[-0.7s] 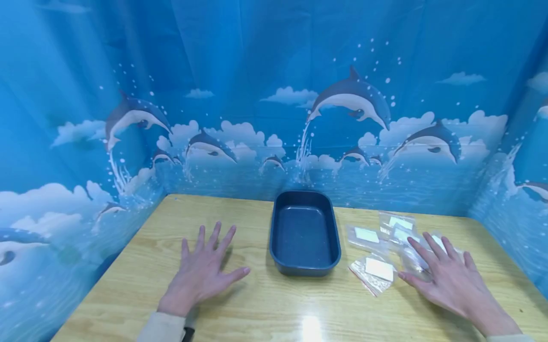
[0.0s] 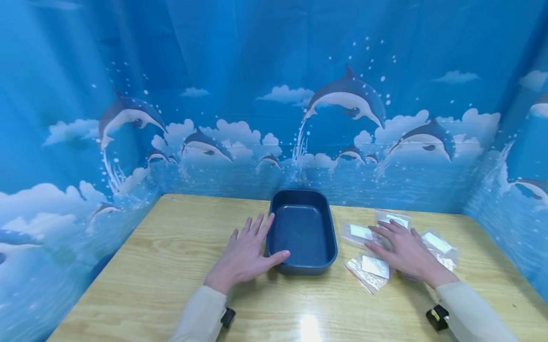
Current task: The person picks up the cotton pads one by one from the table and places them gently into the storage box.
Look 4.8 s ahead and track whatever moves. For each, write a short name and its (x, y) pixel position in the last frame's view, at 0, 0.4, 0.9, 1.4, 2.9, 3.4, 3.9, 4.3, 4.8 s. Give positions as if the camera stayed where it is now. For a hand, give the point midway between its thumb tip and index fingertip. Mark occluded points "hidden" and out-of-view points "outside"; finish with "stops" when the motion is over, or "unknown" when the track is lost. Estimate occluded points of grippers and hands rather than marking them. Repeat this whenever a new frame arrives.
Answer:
cotton pad in clear zip bag: (360, 235) (356, 234) (354, 235) (353, 236) (354, 218) (337, 213) (311, 218) (304, 225) (302, 233)
right hand: (368, 236) (361, 240) (361, 243) (362, 244) (362, 217) (348, 212) (320, 215) (308, 221) (306, 225)

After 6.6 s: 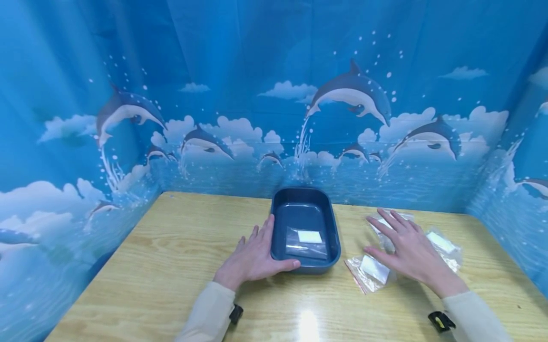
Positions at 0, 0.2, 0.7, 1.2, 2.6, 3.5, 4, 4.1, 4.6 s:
cotton pad in clear zip bag: (445, 246) (445, 246) (445, 246) (445, 246) (433, 248) (427, 248) (422, 246) (419, 245) (402, 239)
right hand: (366, 233) (372, 233) (388, 236) (415, 239) (436, 250) (435, 244) (429, 242) (426, 240) (409, 236)

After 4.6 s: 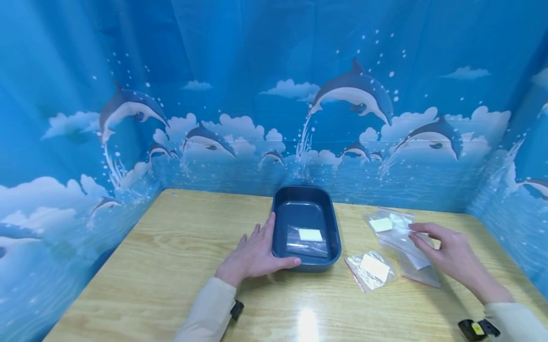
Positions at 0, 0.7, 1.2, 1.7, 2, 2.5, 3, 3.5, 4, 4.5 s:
cotton pad in clear zip bag: (402, 238) (377, 227) (356, 221) (336, 220) (323, 219) (313, 218) (307, 221) (303, 234) stops
right hand: (410, 235) (382, 224) (363, 220) (344, 220) (330, 218) (316, 216) (310, 216) (310, 221) (330, 223) (352, 229)

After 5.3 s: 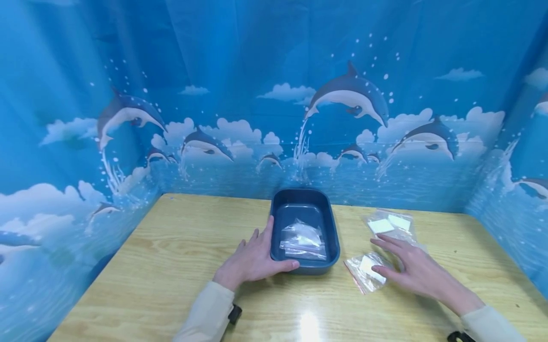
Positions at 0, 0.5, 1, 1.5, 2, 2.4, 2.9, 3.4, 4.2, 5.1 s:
cotton pad in clear zip bag: (366, 272) (366, 272) (367, 274) (370, 270) (370, 264) (368, 249) (352, 226) (332, 214) (311, 210) (303, 207)
right hand: (371, 255) (374, 265) (374, 269) (377, 270) (377, 265) (375, 249) (358, 225) (342, 215) (319, 208) (310, 204)

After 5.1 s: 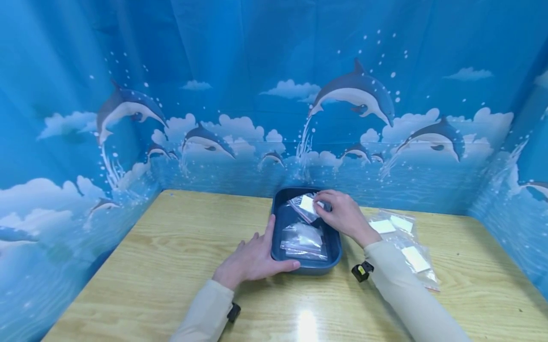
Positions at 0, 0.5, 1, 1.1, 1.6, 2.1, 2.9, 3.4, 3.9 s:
right hand: (313, 204) (323, 205) (347, 212) (351, 213) (366, 217) (379, 218) (386, 220) (383, 227) (383, 230)

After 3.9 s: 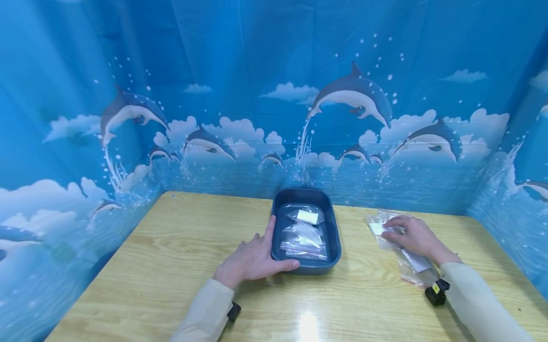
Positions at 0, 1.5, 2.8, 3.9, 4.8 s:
cotton pad in clear zip bag: (381, 230) (382, 227) (355, 213) (326, 210) (311, 209)
right hand: (383, 230) (386, 226) (358, 215) (330, 213) (315, 209)

